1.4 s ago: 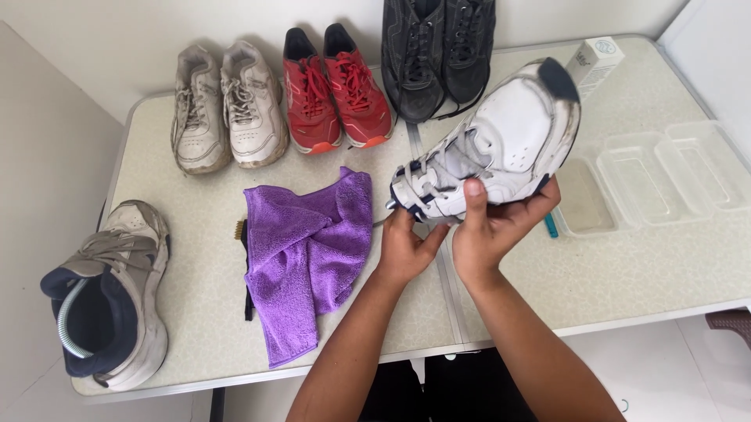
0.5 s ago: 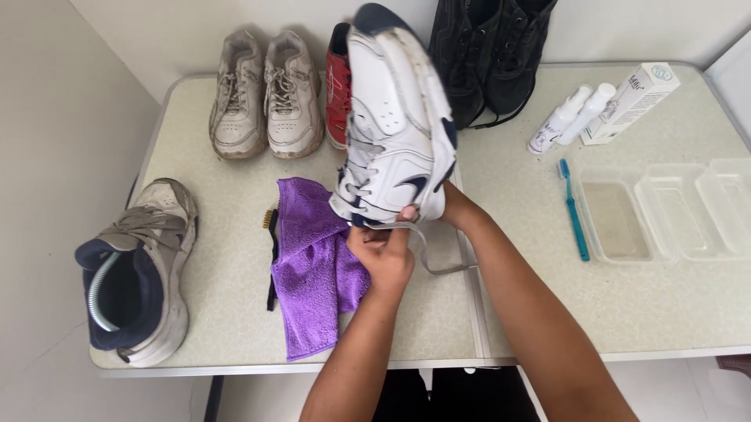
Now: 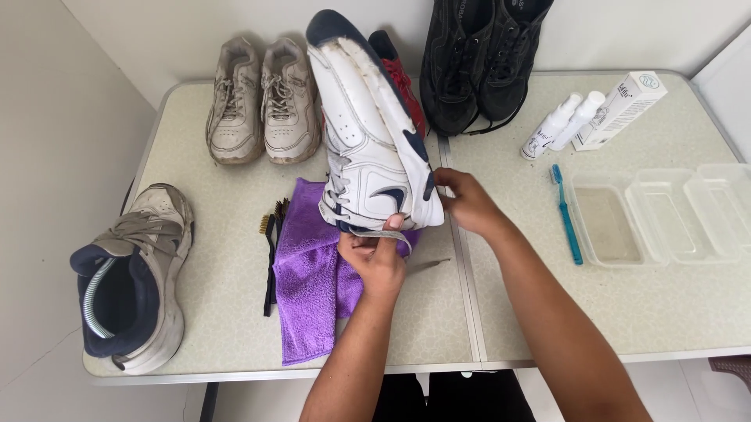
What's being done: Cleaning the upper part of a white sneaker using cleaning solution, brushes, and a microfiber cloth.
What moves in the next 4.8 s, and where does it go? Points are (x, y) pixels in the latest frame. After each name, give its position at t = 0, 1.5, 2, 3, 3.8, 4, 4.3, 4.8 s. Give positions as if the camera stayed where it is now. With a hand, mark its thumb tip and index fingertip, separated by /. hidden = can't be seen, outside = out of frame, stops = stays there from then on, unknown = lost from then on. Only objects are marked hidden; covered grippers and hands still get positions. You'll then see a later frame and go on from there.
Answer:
white sneaker with navy swoosh: (375, 135) (241, 159) (281, 145) (336, 137) (337, 139) (343, 132) (377, 121) (454, 120)
purple microfiber cloth: (319, 267) (397, 230) (486, 225) (425, 255) (425, 264) (428, 262) (493, 237) (539, 151)
left hand: (400, 215)/(367, 202) (324, 217)/(293, 230) (351, 210)/(312, 211) (376, 211)/(340, 205) (378, 210)/(341, 204) (383, 207)/(350, 200) (387, 201)/(371, 192) (432, 218)/(428, 209)
right hand: (428, 200)/(419, 187) (437, 194)/(430, 175) (543, 171)/(554, 157) (398, 231)/(403, 200) (413, 253)/(392, 228) (424, 246)/(410, 225) (511, 183)/(498, 152) (487, 208)/(484, 178)

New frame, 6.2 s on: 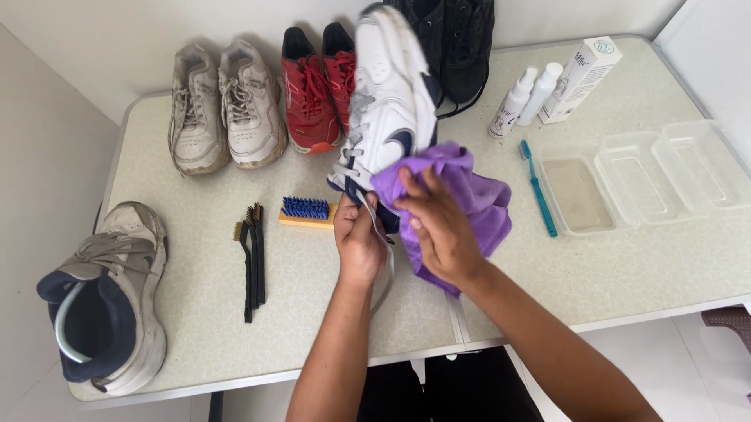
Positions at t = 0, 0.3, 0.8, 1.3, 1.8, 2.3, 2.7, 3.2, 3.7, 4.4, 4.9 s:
white sneaker with navy swoosh: (390, 111) (367, 106) (347, 109) (307, 111) (333, 112) (363, 112) (373, 113) (384, 120) (391, 124) (384, 119) (382, 126)
purple microfiber cloth: (460, 209) (456, 216) (475, 197) (489, 151) (418, 233) (439, 238) stops
blue toothbrush: (539, 189) (539, 189) (539, 189) (539, 189) (539, 189) (539, 189) (539, 189) (537, 184) (517, 187) (483, 166) (455, 162)
left hand: (370, 188)/(372, 179) (355, 197)/(356, 193) (344, 197)/(345, 194) (320, 196)/(321, 194) (335, 198)/(336, 196) (352, 193)/(357, 200) (359, 204)/(362, 205) (360, 199)/(360, 199) (368, 204)/(366, 205) (359, 200)/(359, 199) (358, 198)/(360, 195)
right hand: (412, 217)/(393, 203) (418, 227)/(401, 225) (514, 152)/(518, 148) (578, 54)/(566, 36) (415, 260)/(424, 251) (407, 269)/(408, 254) (433, 221)/(429, 219) (501, 204)/(510, 197) (519, 208)/(522, 201) (495, 172)/(481, 156) (466, 167)/(456, 154)

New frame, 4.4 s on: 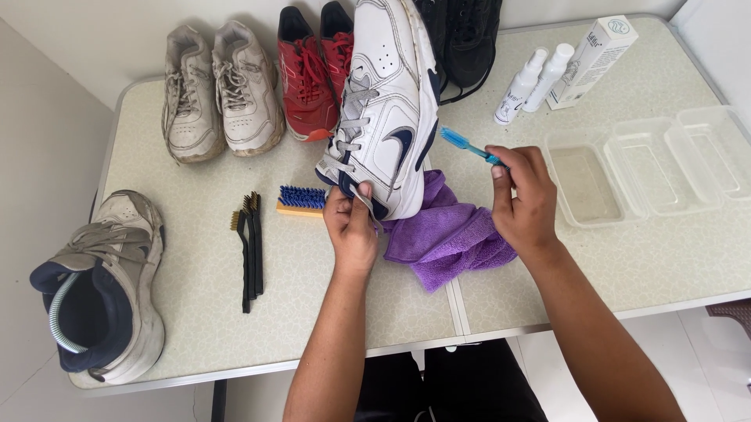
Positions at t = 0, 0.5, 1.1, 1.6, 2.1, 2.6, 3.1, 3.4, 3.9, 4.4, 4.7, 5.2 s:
white sneaker with navy swoosh: (385, 108) (382, 115) (385, 117) (382, 117) (366, 113) (373, 113) (308, 106) (247, 117) (265, 97) (352, 91) (361, 89) (401, 97)
blue toothbrush: (488, 157) (457, 152) (431, 191) (446, 171) (486, 165) (509, 183) (501, 194) stops
wooden brush with blue bristles: (303, 202) (303, 202) (303, 202) (303, 202) (303, 202) (303, 202) (327, 199) (342, 198) (366, 195) (428, 135) (377, 192) (382, 186)
left hand: (359, 192)/(359, 191) (358, 190)/(360, 187) (358, 186)/(362, 178) (356, 185)/(357, 175) (349, 183)/(354, 180) (352, 188)/(358, 185) (302, 197)/(300, 191) (254, 213)/(247, 198) (280, 189)/(254, 164) (365, 204)/(345, 172) (369, 217)/(354, 174) (380, 220)/(377, 192)
right hand: (500, 163)/(486, 146) (470, 158)/(459, 144) (446, 188)/(438, 182) (462, 176)/(453, 167) (497, 176)/(495, 173) (515, 202)/(522, 199) (407, 179)/(408, 166) (328, 218)/(342, 180) (367, 188)/(370, 159) (427, 166)/(459, 113) (370, 228)/(370, 180) (386, 209)/(384, 167)

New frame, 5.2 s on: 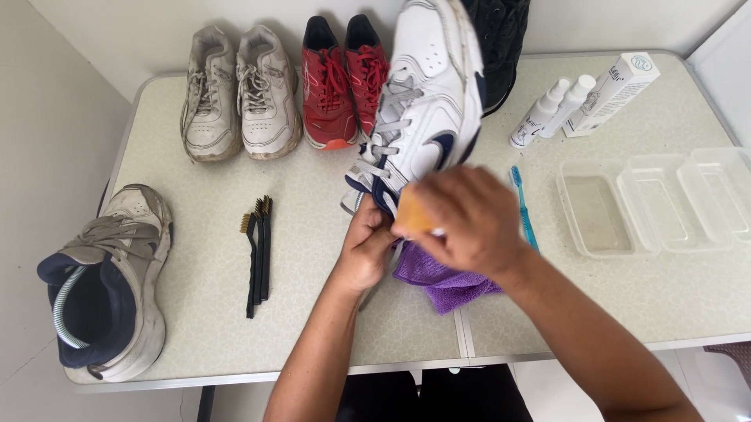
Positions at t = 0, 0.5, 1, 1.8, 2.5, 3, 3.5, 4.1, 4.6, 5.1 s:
white sneaker with navy swoosh: (422, 111) (435, 118) (433, 128) (433, 125) (415, 121) (412, 126) (412, 135) (409, 113) (409, 115) (411, 119)
wooden brush with blue bristles: (418, 209) (413, 207) (528, 136) (471, 142) (446, 159) (452, 136) (445, 152) (520, 136) (411, 204) (398, 209)
left hand: (391, 232)/(390, 203) (400, 219)/(400, 207) (399, 219)/(401, 190) (411, 216)/(417, 197) (400, 218)/(403, 194) (398, 221)/(410, 190) (393, 219)/(403, 208) (377, 198)/(385, 196) (368, 199)/(375, 195) (368, 204)/(375, 190)
right hand: (405, 225)/(408, 183) (385, 227)/(405, 182) (580, 92)/(515, 88) (435, 149)/(480, 102) (409, 184)/(435, 126) (434, 137)/(448, 112) (415, 176)/(443, 115) (499, 168)/(541, 111) (395, 225)/(401, 179) (387, 230)/(390, 182)

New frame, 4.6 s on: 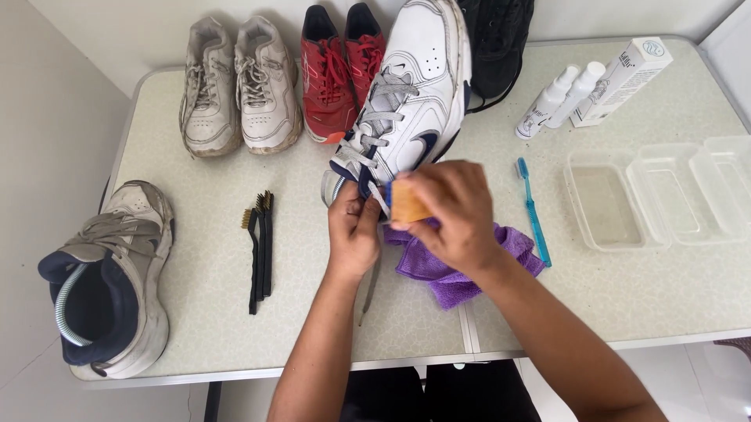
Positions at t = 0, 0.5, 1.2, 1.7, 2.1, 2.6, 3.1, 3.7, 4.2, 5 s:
white sneaker with navy swoosh: (408, 108) (411, 112) (404, 109) (406, 117) (383, 110) (419, 110) (367, 103) (395, 124) (385, 155) (384, 170)
wooden brush with blue bristles: (411, 200) (398, 205) (404, 208) (424, 133) (400, 219) (426, 167) (431, 209) (424, 184) (449, 161) (443, 190)
left hand: (368, 195)/(374, 190) (368, 200)/(374, 185) (363, 206)/(371, 168) (369, 207)/(381, 163) (351, 201)/(358, 156) (389, 197)/(396, 171) (345, 184)/(346, 156) (359, 183)/(356, 189) (365, 170)/(355, 189) (392, 190)/(367, 207)
right hand: (395, 222)/(400, 174) (387, 227)/(389, 177) (390, 233)/(391, 183) (405, 165)/(420, 97) (385, 245)/(385, 200) (400, 191)/(427, 135) (406, 220)/(432, 182) (391, 203)/(392, 173) (402, 194)/(406, 144) (410, 219)/(401, 196)

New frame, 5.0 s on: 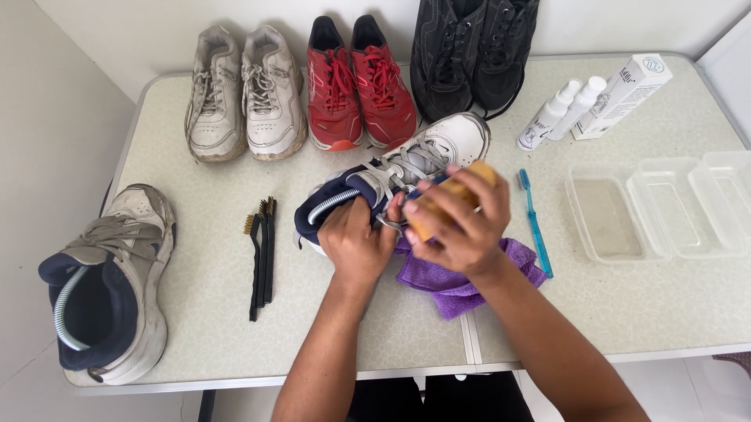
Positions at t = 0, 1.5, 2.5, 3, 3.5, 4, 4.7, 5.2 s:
white sneaker with navy swoosh: (393, 178) (385, 192) (397, 200) (408, 200) (417, 180) (440, 174) (431, 159) (343, 181)
wooden brush with blue bristles: (452, 199) (469, 209) (478, 186) (544, 153) (505, 181) (529, 178) (511, 200) (471, 214)
left hand: (400, 198)/(374, 214) (366, 190)/(345, 219) (395, 218)/(368, 223) (361, 214)/(346, 221) (357, 191)/(352, 202) (365, 196)/(364, 175) (407, 190)/(428, 196) (289, 187)/(324, 156)
right hand: (418, 227)/(409, 204) (434, 236)/(426, 224) (448, 214)/(442, 185) (589, 137)/(546, 121) (469, 206)/(493, 141) (490, 190)/(518, 143) (523, 187)/(527, 142) (466, 224)/(479, 173)

